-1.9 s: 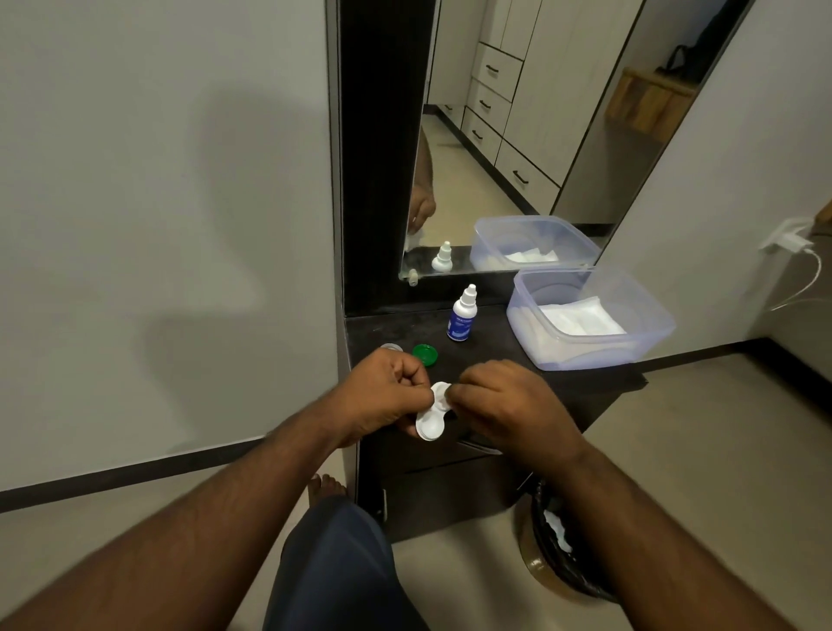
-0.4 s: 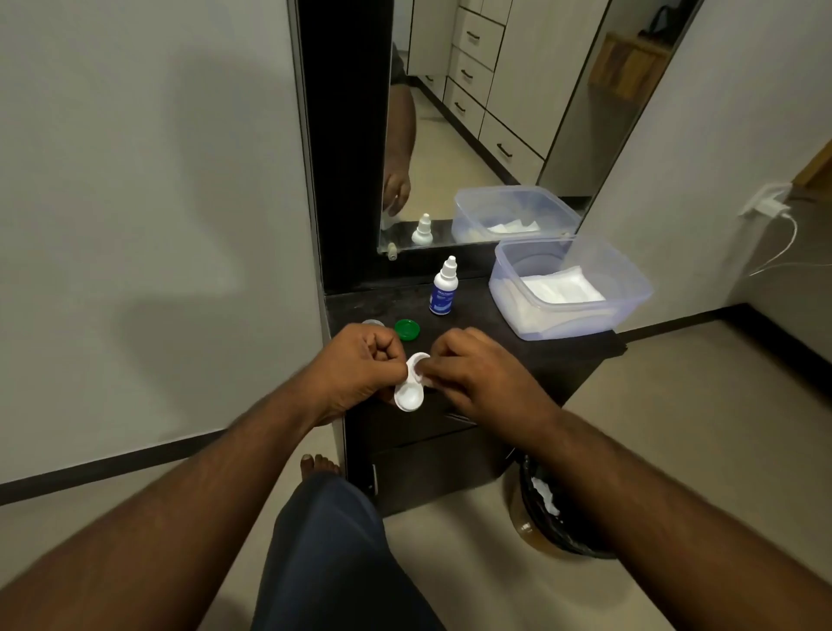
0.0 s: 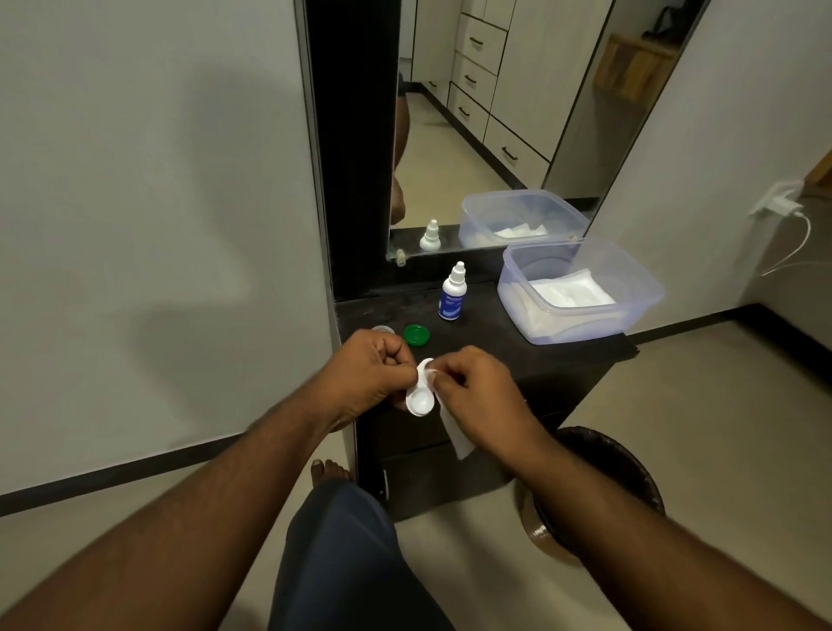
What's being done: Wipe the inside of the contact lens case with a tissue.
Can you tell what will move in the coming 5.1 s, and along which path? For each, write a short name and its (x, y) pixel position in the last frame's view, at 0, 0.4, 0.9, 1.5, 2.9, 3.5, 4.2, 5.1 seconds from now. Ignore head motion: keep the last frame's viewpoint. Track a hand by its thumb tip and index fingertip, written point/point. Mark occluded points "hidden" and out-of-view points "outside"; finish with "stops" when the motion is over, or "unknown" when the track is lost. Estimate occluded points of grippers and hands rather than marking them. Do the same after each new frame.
white tissue: (454, 427) (478, 384) (467, 387) (452, 390) hidden (445, 396) (467, 404) (459, 425)
right hand: (430, 370)/(423, 371) (481, 349)/(473, 340) (455, 393)/(432, 365) (451, 354)/(439, 347) (446, 388)/(424, 379) (446, 400)/(431, 372) (443, 360)/(434, 353) (461, 402)/(441, 385)

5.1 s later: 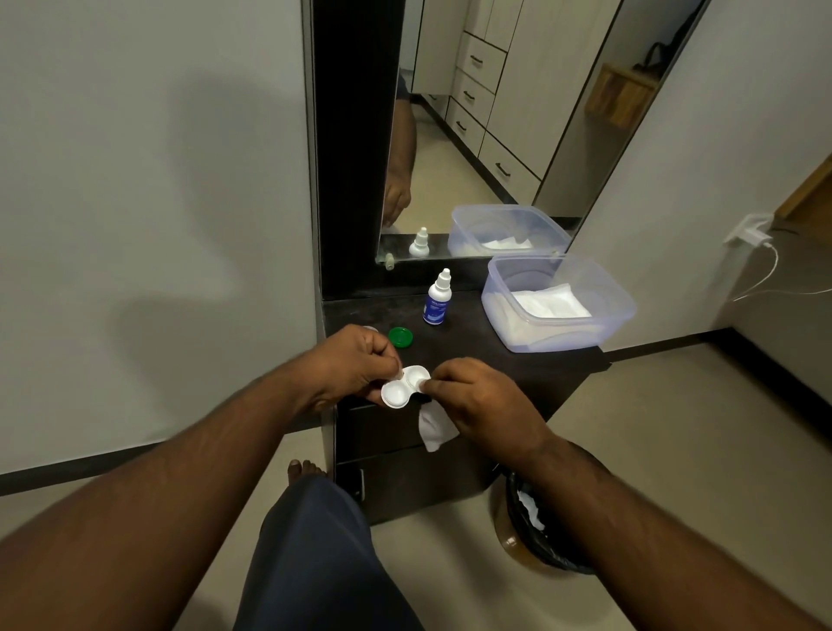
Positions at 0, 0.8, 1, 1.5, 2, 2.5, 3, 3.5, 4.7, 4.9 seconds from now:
white tissue: (435, 424) (444, 416) (446, 418) (411, 436) (427, 437) (457, 395) (447, 428) (424, 421) (456, 421) (453, 412)
left hand: (393, 373)/(398, 377) (397, 380)/(402, 383) (395, 380)/(402, 382) (399, 384)/(401, 384) (396, 382)/(400, 381) (397, 383)/(401, 384) (395, 378)/(401, 380) (397, 368)/(403, 368) (406, 379)/(408, 363) (404, 382)/(412, 368)
right hand: (439, 403)/(420, 386) (446, 395)/(441, 394) (448, 396)/(432, 386) (415, 384)/(410, 384) (418, 388)/(413, 386) (456, 359)/(458, 359) (441, 384)/(446, 382) (452, 388)/(476, 390) (471, 383)/(476, 366) (482, 371)/(492, 363)

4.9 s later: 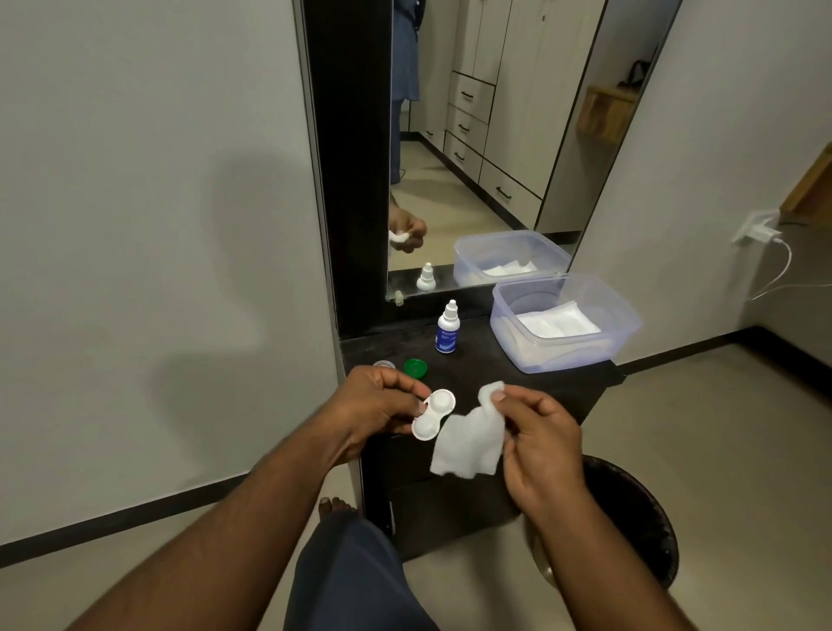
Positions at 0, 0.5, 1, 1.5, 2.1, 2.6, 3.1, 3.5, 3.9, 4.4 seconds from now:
white tissue: (471, 438) (442, 448) (425, 413) (447, 480) hidden hidden hidden hidden (454, 487) (449, 481)
left hand: (422, 412)/(428, 399) (419, 411)/(416, 378) (420, 414)/(429, 402) (418, 414)/(425, 390) (414, 414)/(419, 391) (412, 414)/(417, 394) (412, 414)/(414, 394) (413, 414)/(413, 396) (412, 412)/(402, 397) (415, 416)/(409, 370)
right hand: (495, 396)/(504, 387) (437, 415)/(438, 397) (436, 445)/(427, 418) (434, 443)/(428, 421) (438, 440)/(420, 421) (434, 446)/(416, 426) (437, 445)/(419, 425) (441, 441)/(427, 424) (441, 431)/(433, 421) (440, 424)/(436, 418)

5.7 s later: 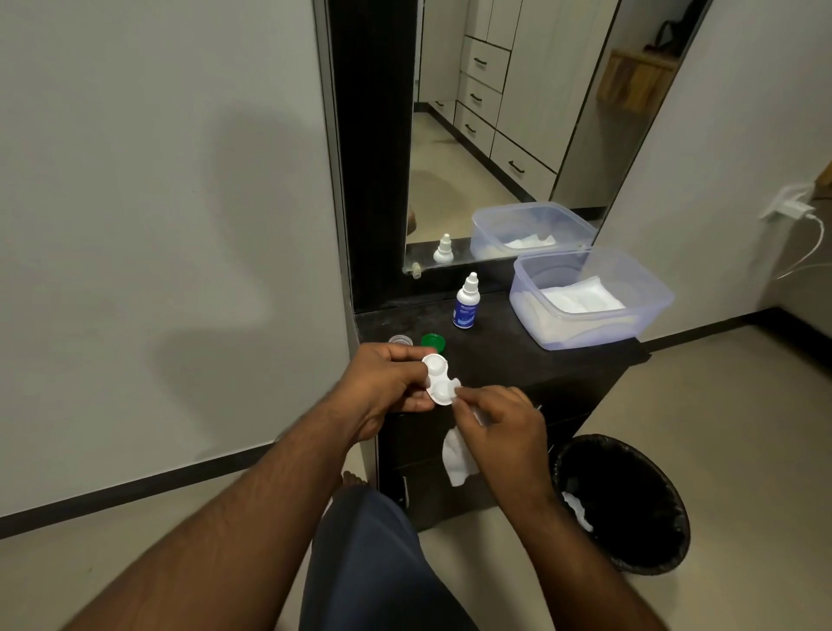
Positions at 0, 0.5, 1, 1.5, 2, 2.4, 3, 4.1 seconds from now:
white tissue: (458, 450) (454, 455) (454, 450) (442, 391) (443, 387) (468, 448) (487, 418) hidden
left hand: (429, 382)/(439, 359) (426, 385)/(437, 364) (426, 384)/(438, 365) (426, 383)/(433, 365) (425, 383)/(433, 364) (428, 385)/(437, 366) (432, 391)/(438, 379) (430, 391)/(440, 379)
right hand: (460, 403)/(456, 395) (454, 405)/(451, 395) (454, 404)/(448, 393) (433, 407)/(431, 405) (443, 403)/(445, 404) (464, 406)/(459, 395) (466, 389)/(447, 377) (459, 403)/(442, 382)

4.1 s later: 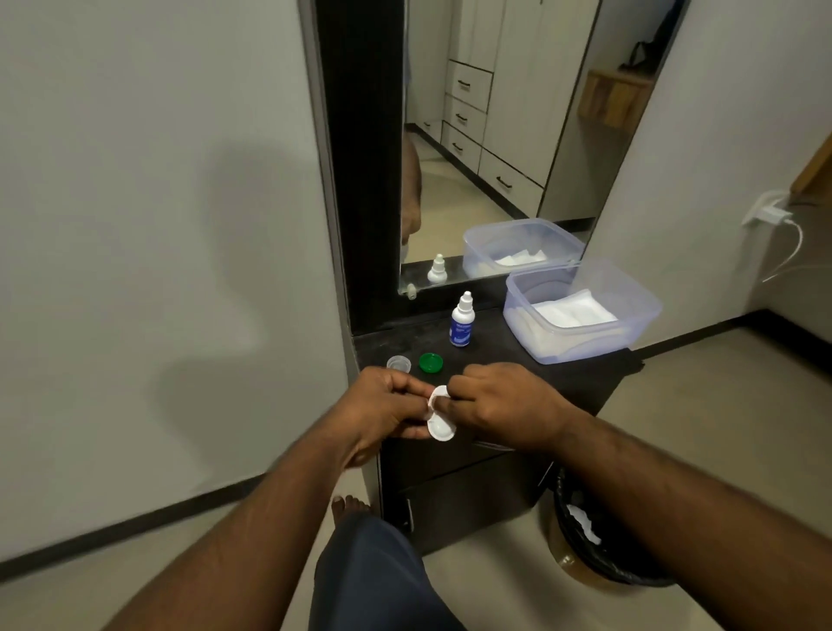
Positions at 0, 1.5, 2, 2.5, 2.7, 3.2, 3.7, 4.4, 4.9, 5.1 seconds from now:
white tissue: hidden (475, 437) (490, 432) (480, 428) (481, 429) (480, 425) (491, 440) (469, 430) (473, 425) (482, 419)
right hand: (460, 422)/(442, 402) (440, 394)/(436, 383) (454, 388)/(441, 382) (443, 391)/(435, 382) (441, 393)/(429, 385) (450, 390)/(437, 380) (470, 401)/(456, 394) (458, 382)/(448, 376) (445, 380)/(431, 382) (453, 381)/(441, 383)

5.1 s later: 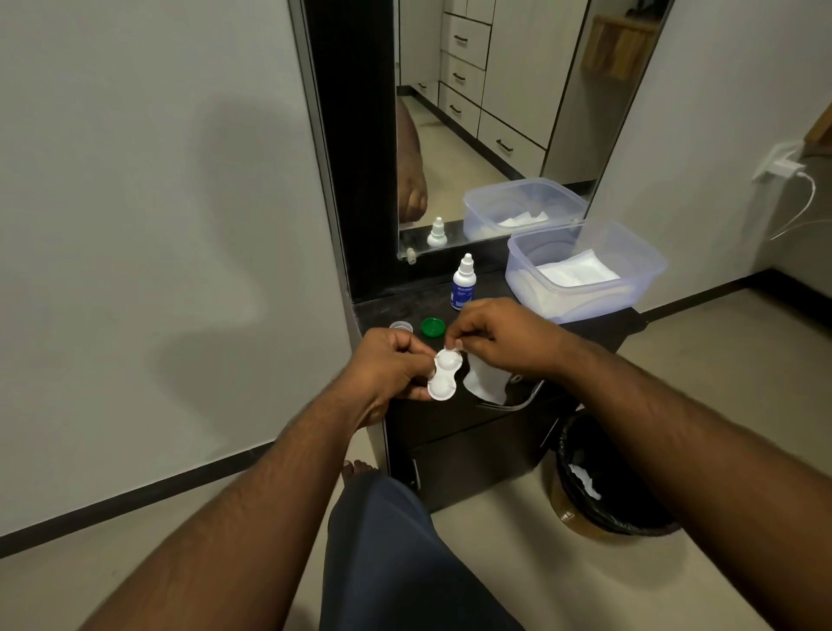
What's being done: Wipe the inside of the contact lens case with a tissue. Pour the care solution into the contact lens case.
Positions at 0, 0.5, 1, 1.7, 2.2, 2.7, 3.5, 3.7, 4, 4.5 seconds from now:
white contact lens case: (445, 375) (441, 346) (434, 341) (416, 363) (428, 361) stops
white tissue: (485, 380) (472, 393) (456, 368) (440, 391) (499, 375) (615, 387) (622, 484) (622, 484) (622, 484) hidden
left hand: (433, 373)/(438, 366) (429, 343)/(436, 328) (428, 342)/(437, 311) (408, 372)/(423, 342) (423, 375)/(424, 337) (571, 358)/(565, 342) (578, 348)/(573, 345) (574, 349)/(568, 348) (531, 344)/(518, 349) (447, 275)/(438, 261)
right hand: (455, 342)/(443, 345) (464, 344)/(453, 336) (455, 326)/(444, 319) (427, 365)/(416, 358) (501, 353)/(498, 330) (629, 369)/(624, 344) (657, 393)/(652, 374) (641, 366)/(636, 347) (580, 343)/(578, 318) (461, 301)/(486, 271)

